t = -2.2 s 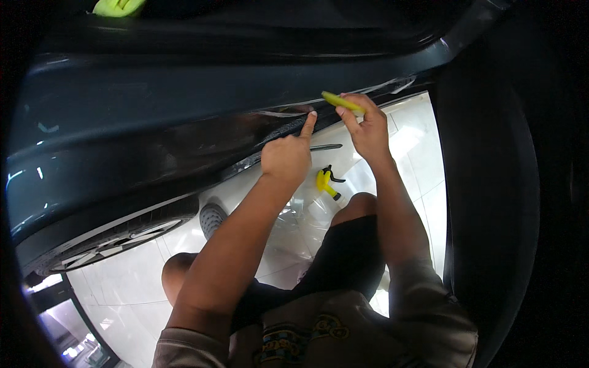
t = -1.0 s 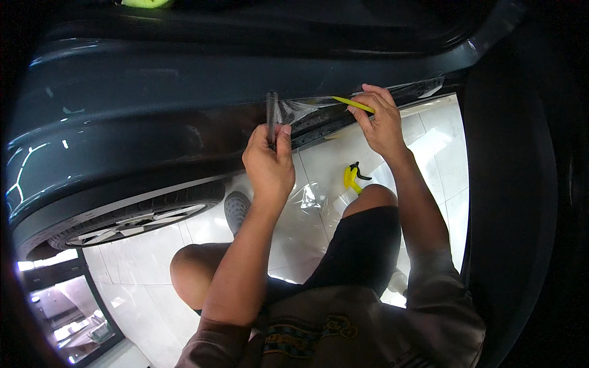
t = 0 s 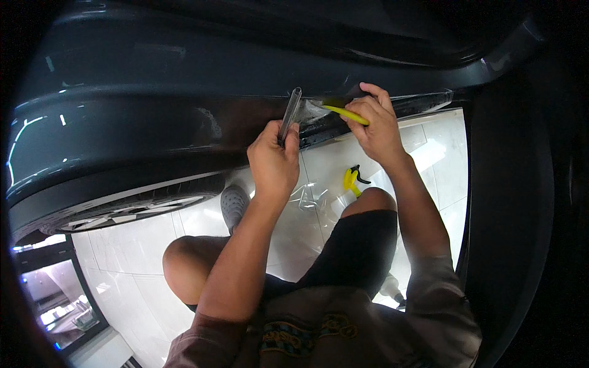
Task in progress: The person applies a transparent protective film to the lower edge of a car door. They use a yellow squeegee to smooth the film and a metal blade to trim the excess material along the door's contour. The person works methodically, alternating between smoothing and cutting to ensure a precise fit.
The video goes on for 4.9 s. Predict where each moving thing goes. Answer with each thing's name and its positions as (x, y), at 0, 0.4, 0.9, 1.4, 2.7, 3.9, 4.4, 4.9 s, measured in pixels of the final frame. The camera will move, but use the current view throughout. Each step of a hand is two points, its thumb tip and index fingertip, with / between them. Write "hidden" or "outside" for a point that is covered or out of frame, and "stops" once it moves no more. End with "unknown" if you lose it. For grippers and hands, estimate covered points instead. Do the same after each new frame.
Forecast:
yellow squeegee: (346, 114) (324, 120) (328, 116) (349, 103) (333, 106) (343, 244) (324, 251) (384, 226)
slim metal utility knife: (290, 115) (279, 113) (283, 122) (290, 129) (251, 131) outside (424, 89) (416, 156)
transparent protective film: (310, 111) (302, 110) (301, 113) (311, 114) (388, 110) stops
left hand: (293, 127)/(288, 130) (288, 127)/(287, 129) (289, 131)/(287, 133) (296, 138)/(293, 140) (273, 140)/(270, 130) (400, 32)/(372, 34) (423, 106)/(411, 99) (427, 146)/(414, 136)
right hand: (347, 121)/(348, 108) (335, 131)/(336, 117) (324, 117)/(329, 110) (339, 106)/(348, 98) (337, 115)/(340, 105) (376, 245)/(401, 217) (416, 294)/(462, 242) (405, 166)/(400, 159)

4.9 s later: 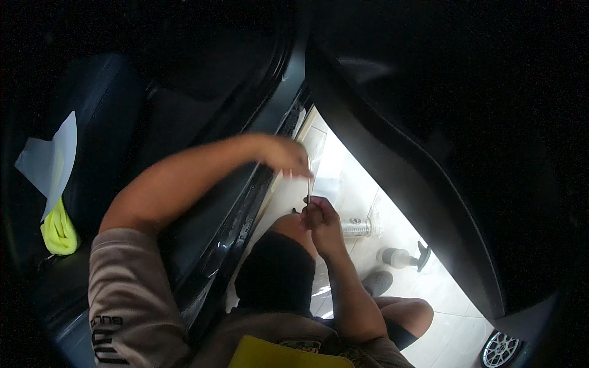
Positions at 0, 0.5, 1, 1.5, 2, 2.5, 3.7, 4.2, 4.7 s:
slim metal utility knife: (308, 189) (299, 189) (291, 146) (287, 145) (289, 138) (288, 138) (276, 165) (261, 196) (254, 234)
transparent protective film: (225, 241) hidden hidden hidden hidden hidden (245, 214) (242, 236) (244, 230)
right hand: (307, 206)/(301, 202) (310, 208)/(298, 202) (287, 159)/(281, 166) (282, 145)/(281, 141) (284, 134)/(288, 131) (282, 132)/(288, 128) (269, 163)/(274, 159) (256, 196)/(257, 189) (252, 238)/(249, 228)

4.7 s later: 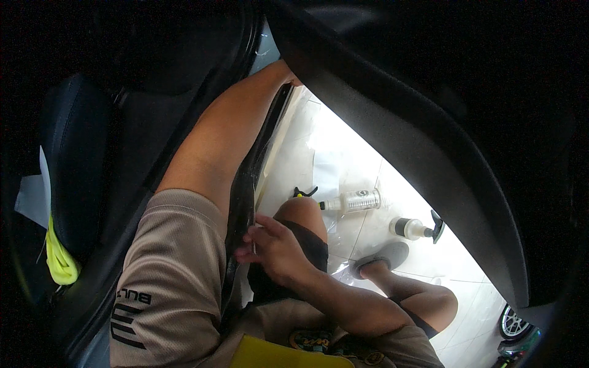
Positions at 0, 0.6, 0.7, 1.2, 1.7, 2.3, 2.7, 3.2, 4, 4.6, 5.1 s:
yellow squeegee: (289, 355) (289, 355) (289, 355) (289, 355) (289, 355) (289, 355) (289, 355) (289, 355) (289, 355) (290, 347) (271, 87)
slim metal utility knife: (253, 225) (370, 189) (372, 200) (356, 206) (351, 233) stops
transparent protective film: (238, 225) (226, 242) stops
left hand: (327, 68)/(316, 59) (343, 132)/(332, 123) (349, 148)/(342, 140) (274, 189)/(253, 165) (271, 190)/(255, 166) (272, 190)/(258, 167) stops
right hand: (250, 231)/(247, 219) (369, 203)/(366, 210) (372, 208)/(372, 215) (359, 213)/(359, 212) (331, 183)/(331, 171) (268, 118)/(266, 92) (277, 103)/(277, 79) (276, 80)/(281, 73) (279, 78)/(283, 78) (310, 315)/(284, 283) (271, 86)/(278, 82)

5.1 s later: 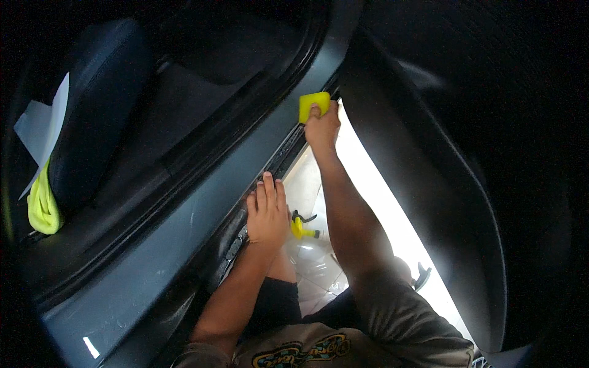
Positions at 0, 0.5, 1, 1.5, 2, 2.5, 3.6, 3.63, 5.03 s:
yellow squeegee: (314, 107) (327, 103) (331, 100) (335, 113) (326, 107) (333, 109) (307, 128) (303, 130) (254, 195)
left hand: (285, 208)/(278, 180) (288, 209)/(280, 180) (290, 208)/(281, 180) (287, 207)/(278, 178) (289, 209)/(279, 180) (286, 210)/(276, 179) (265, 228)/(255, 203) (264, 231)/(253, 206) (252, 252)/(237, 223)
right hand: (314, 105)/(320, 104) (324, 105)/(335, 105) (316, 105)/(332, 105) (333, 112)/(336, 109) (320, 103)/(323, 102) (326, 108)/(327, 105) (300, 139)/(303, 128) (300, 139)/(303, 127) (262, 199)/(252, 195)

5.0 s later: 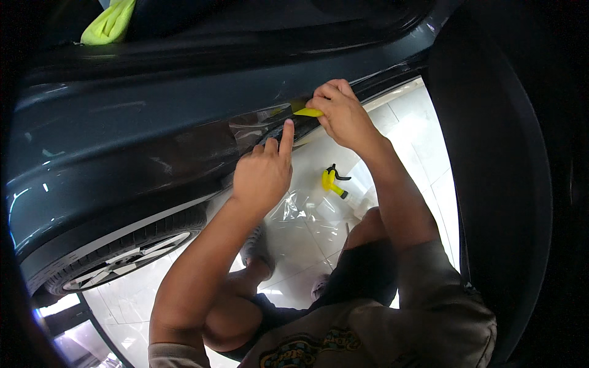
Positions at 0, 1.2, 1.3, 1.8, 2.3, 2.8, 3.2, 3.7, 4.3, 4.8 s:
yellow squeegee: (309, 113) (381, 57) (389, 55) (399, 73) (400, 83) (393, 76) (341, 98) (405, 68) (374, 72) (365, 80)
left hand: (285, 164)/(285, 126) (289, 154)/(285, 123) (288, 154)/(284, 122) (289, 154)/(286, 125) (288, 151)/(283, 121) (297, 144)/(297, 115) (302, 143)/(304, 112) (300, 142)/(304, 111) (300, 142)/(303, 112) (298, 146)/(300, 118)
right hand: (319, 114)/(312, 107) (372, 59)/(379, 64) (375, 58)/(376, 66) (398, 66)/(392, 67) (406, 80)/(399, 80) (395, 68)/(390, 70) (337, 104)/(343, 90) (401, 65)/(404, 64) (368, 75)/(375, 65) (359, 80)/(366, 72)

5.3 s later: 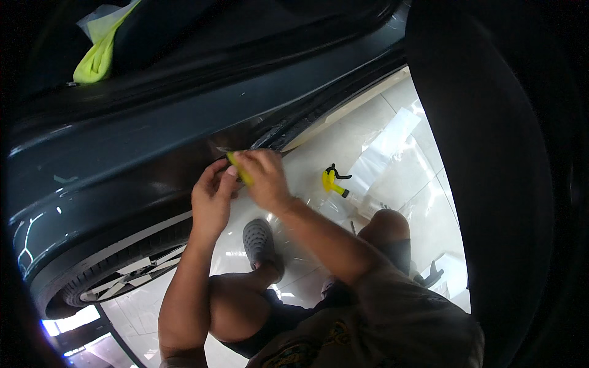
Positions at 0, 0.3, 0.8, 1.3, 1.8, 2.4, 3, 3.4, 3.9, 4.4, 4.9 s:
yellow squeegee: (239, 168) (318, 99) (284, 146) (290, 126) (257, 156) (224, 180) (310, 112) (214, 175) (199, 181) (146, 169) (221, 167)
left hand: (234, 167)/(231, 163) (239, 170)/(229, 161) (248, 177)/(257, 145) (250, 178)/(254, 149) (253, 192)/(249, 167) (246, 226)/(238, 213) (236, 237)/(230, 225) (240, 241)/(232, 229) (239, 231)/(235, 219) (248, 223)/(246, 206) (240, 230)/(238, 221)
right hand: (247, 170)/(238, 153) (310, 104)/(319, 89) (298, 150)/(282, 138) (306, 128)/(293, 119) (272, 159)/(259, 151) (230, 179)/(229, 166) (286, 127)/(292, 112) (214, 182)/(213, 160) (194, 190)/(192, 168) (152, 188)/(156, 168) (216, 180)/(217, 151)

